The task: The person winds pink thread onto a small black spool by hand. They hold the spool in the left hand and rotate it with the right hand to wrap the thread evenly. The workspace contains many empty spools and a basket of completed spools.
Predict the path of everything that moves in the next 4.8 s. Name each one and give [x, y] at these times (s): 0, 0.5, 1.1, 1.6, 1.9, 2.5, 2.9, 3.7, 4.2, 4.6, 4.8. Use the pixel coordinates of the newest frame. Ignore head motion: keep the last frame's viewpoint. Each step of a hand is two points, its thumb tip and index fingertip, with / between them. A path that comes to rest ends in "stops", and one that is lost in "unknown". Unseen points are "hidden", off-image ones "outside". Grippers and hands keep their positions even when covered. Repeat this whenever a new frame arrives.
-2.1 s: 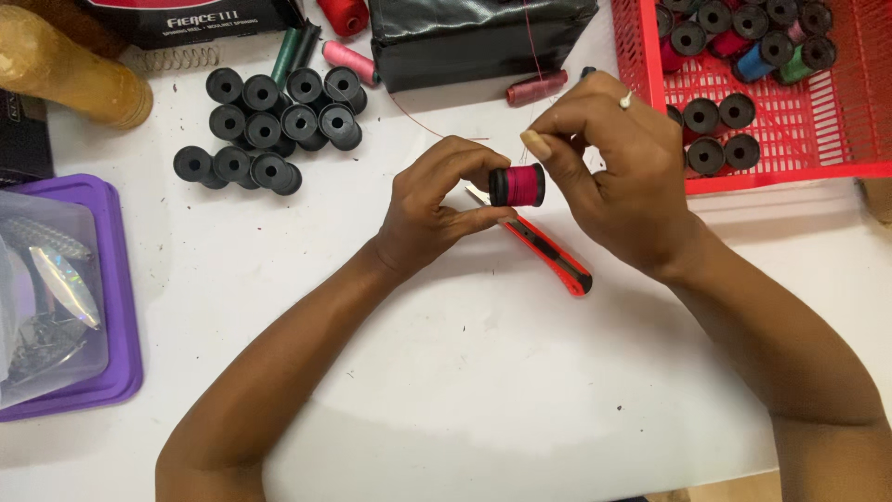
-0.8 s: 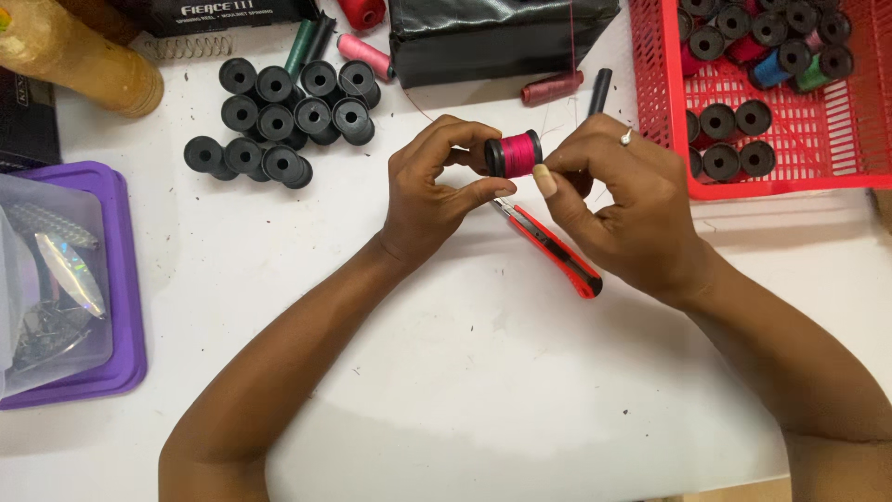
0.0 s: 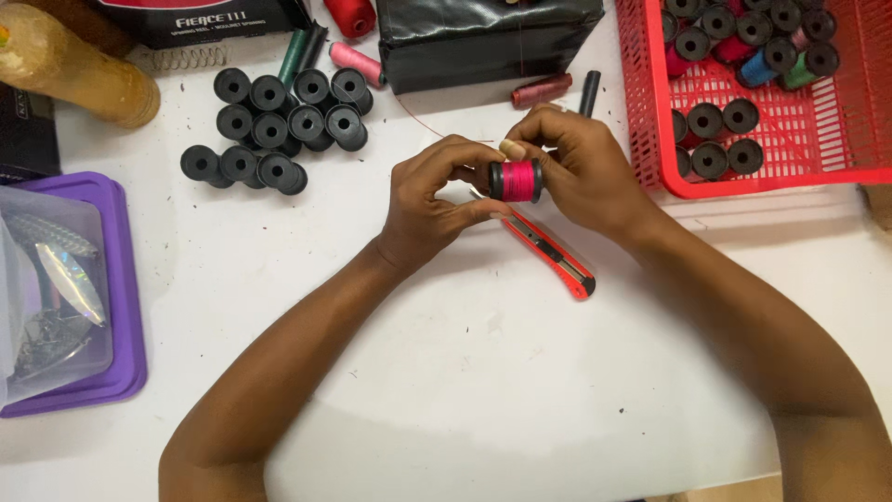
black spool with pink thread: [517, 180] [500, 149] [523, 191] [501, 154] [492, 139] [525, 190] [515, 179] [505, 155] [520, 184] [502, 155] [492, 140]
left hand: [511, 212]/[500, 155] [499, 171]/[477, 128] [512, 217]/[502, 176] [494, 169]/[479, 137] [486, 154]/[469, 126] [517, 217]/[506, 174] [505, 206]/[494, 160] [501, 176]/[483, 144] [509, 212]/[499, 167] [495, 170]/[480, 139] [484, 154]/[470, 129]
right hand: [512, 140]/[508, 149] [501, 200]/[502, 202] [529, 129]/[541, 136] [501, 165]/[490, 174] [499, 198]/[501, 207] [534, 128]/[544, 140] [519, 145]/[515, 154] [525, 158]/[537, 169] [520, 119]/[532, 131] [502, 166]/[496, 174] [494, 192]/[491, 194]

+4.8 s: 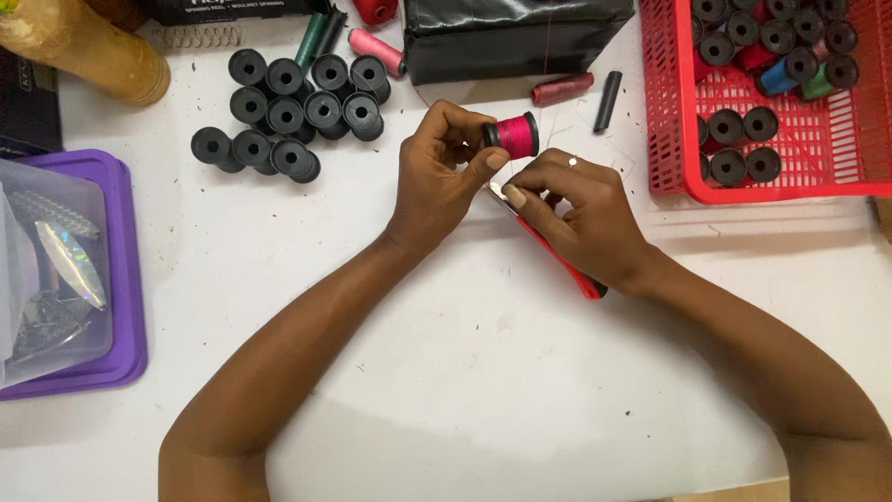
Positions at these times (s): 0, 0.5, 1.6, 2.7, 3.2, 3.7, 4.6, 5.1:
black spool with pink thread: [513, 137] [530, 163] [550, 177] [562, 192] [549, 170] [525, 137] [538, 163] [541, 169]
left hand: [505, 150]/[490, 124] [528, 179]/[511, 148] [537, 197]/[545, 151] [546, 212]/[555, 175] [535, 194]/[537, 151] [516, 162]/[509, 111] [529, 181]/[522, 139] [532, 187]/[527, 145]
right hand: [512, 190]/[508, 192] [550, 148]/[561, 156] [562, 109]/[562, 121] [572, 96]/[563, 113] [526, 155]/[524, 158] [532, 197]/[534, 202] [552, 86]/[554, 97] [588, 115]/[588, 121]

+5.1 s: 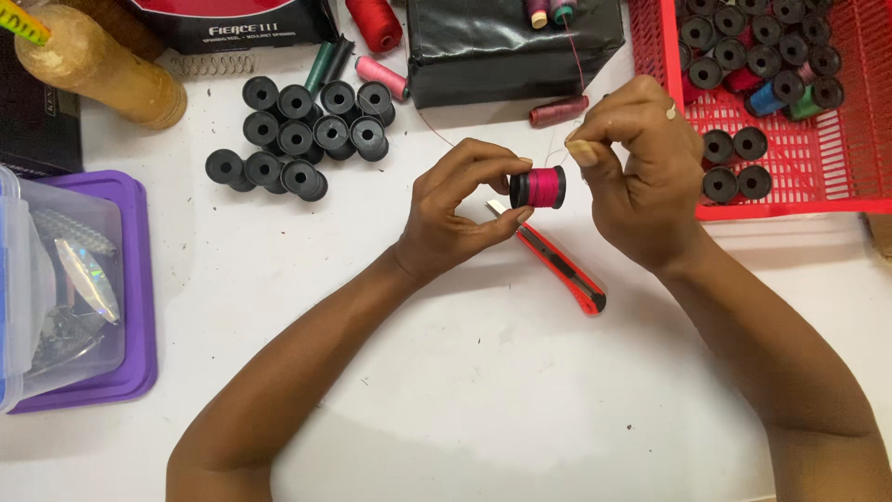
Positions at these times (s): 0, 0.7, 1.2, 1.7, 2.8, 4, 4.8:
black spool with pink thread: [539, 187] [519, 160] [518, 155] [539, 191] [517, 148] [548, 198] [516, 151]
left hand: [531, 204]/[526, 165] [512, 179]/[502, 136] [510, 175]/[498, 131] [533, 206]/[525, 168] [507, 171]/[493, 119] [532, 219]/[533, 176] [508, 177]/[495, 125]
right hand: [582, 138]/[583, 142] [519, 172]/[516, 180] [523, 197]/[525, 204] [561, 141]/[572, 157] [516, 192]/[516, 203] [550, 119]/[551, 126] [515, 197]/[515, 200]

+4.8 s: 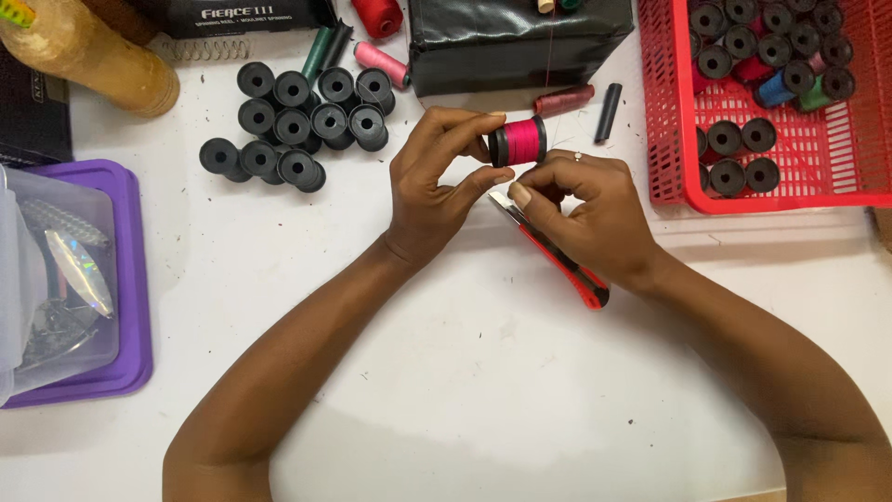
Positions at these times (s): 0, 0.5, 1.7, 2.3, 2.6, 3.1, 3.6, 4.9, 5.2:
black spool with pink thread: [520, 141] [539, 164] [525, 147] [543, 168] [555, 188] [552, 183] [517, 135] [537, 176] [525, 152]
left hand: [511, 168]/[499, 114] [529, 191]/[522, 142] [513, 173]/[506, 125] [528, 192]/[526, 147] [532, 210]/[537, 173] [528, 204]/[531, 168] [504, 161]/[500, 117] [524, 203]/[524, 161] [511, 178]/[508, 138]
right hand: [518, 189]/[517, 192] [562, 179]/[576, 191] [513, 187]/[510, 199] [582, 182]/[599, 193] [591, 116]/[599, 132] [532, 134]/[536, 146] [510, 194]/[509, 200] [515, 172]/[515, 180] [510, 200]/[496, 194]

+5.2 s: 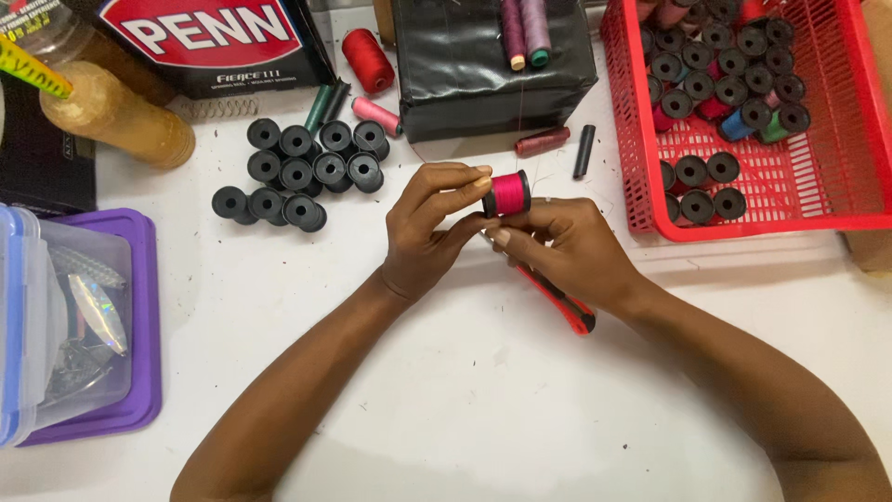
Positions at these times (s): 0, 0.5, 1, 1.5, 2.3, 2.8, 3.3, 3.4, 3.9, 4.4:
black spool with pink thread: [507, 192] [515, 200] [531, 226] [507, 192] [526, 210] [539, 234] [502, 181] [503, 180] [526, 213] [511, 199]
left hand: [496, 215]/[490, 181] [501, 223]/[500, 185] [516, 243]/[521, 210] [496, 217]/[489, 178] [513, 232]/[515, 195] [524, 252]/[529, 219] [490, 205]/[481, 166] [492, 204]/[482, 165] [512, 233]/[512, 195] [499, 217]/[493, 177]
right hand: [498, 234]/[485, 229] [523, 239]/[522, 243] [528, 162]/[531, 163] [500, 213]/[496, 221] [554, 202]/[555, 209] [534, 139]/[535, 146] [491, 221]/[491, 227] [496, 226]/[497, 232] [538, 174]/[535, 182] [498, 195]/[494, 200]

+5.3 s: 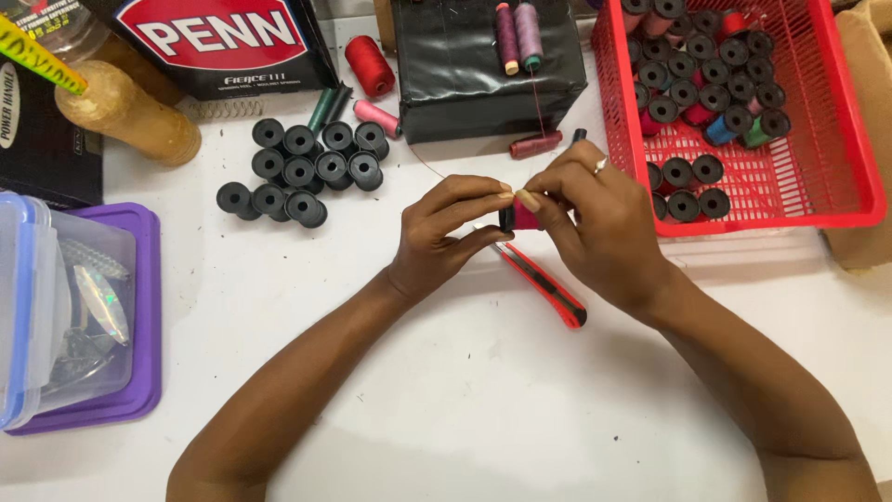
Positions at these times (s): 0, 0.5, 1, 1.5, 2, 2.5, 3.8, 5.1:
black spool with pink thread: [523, 213] [518, 210] [507, 194] [536, 234] [514, 202] [514, 201] [525, 220] [510, 199]
left hand: [512, 231]/[514, 192] [506, 229]/[503, 188] [497, 214]/[490, 173] [517, 248]/[524, 215] [502, 222]/[496, 183] [506, 224]/[500, 184] [519, 239]/[512, 197] [499, 214]/[498, 196]
right hand: [531, 186]/[530, 190] [500, 190]/[498, 198] [507, 236]/[505, 239] [532, 186]/[532, 186] [498, 218]/[491, 215] [515, 242]/[511, 241] [537, 193]/[539, 191] [508, 240]/[508, 242]

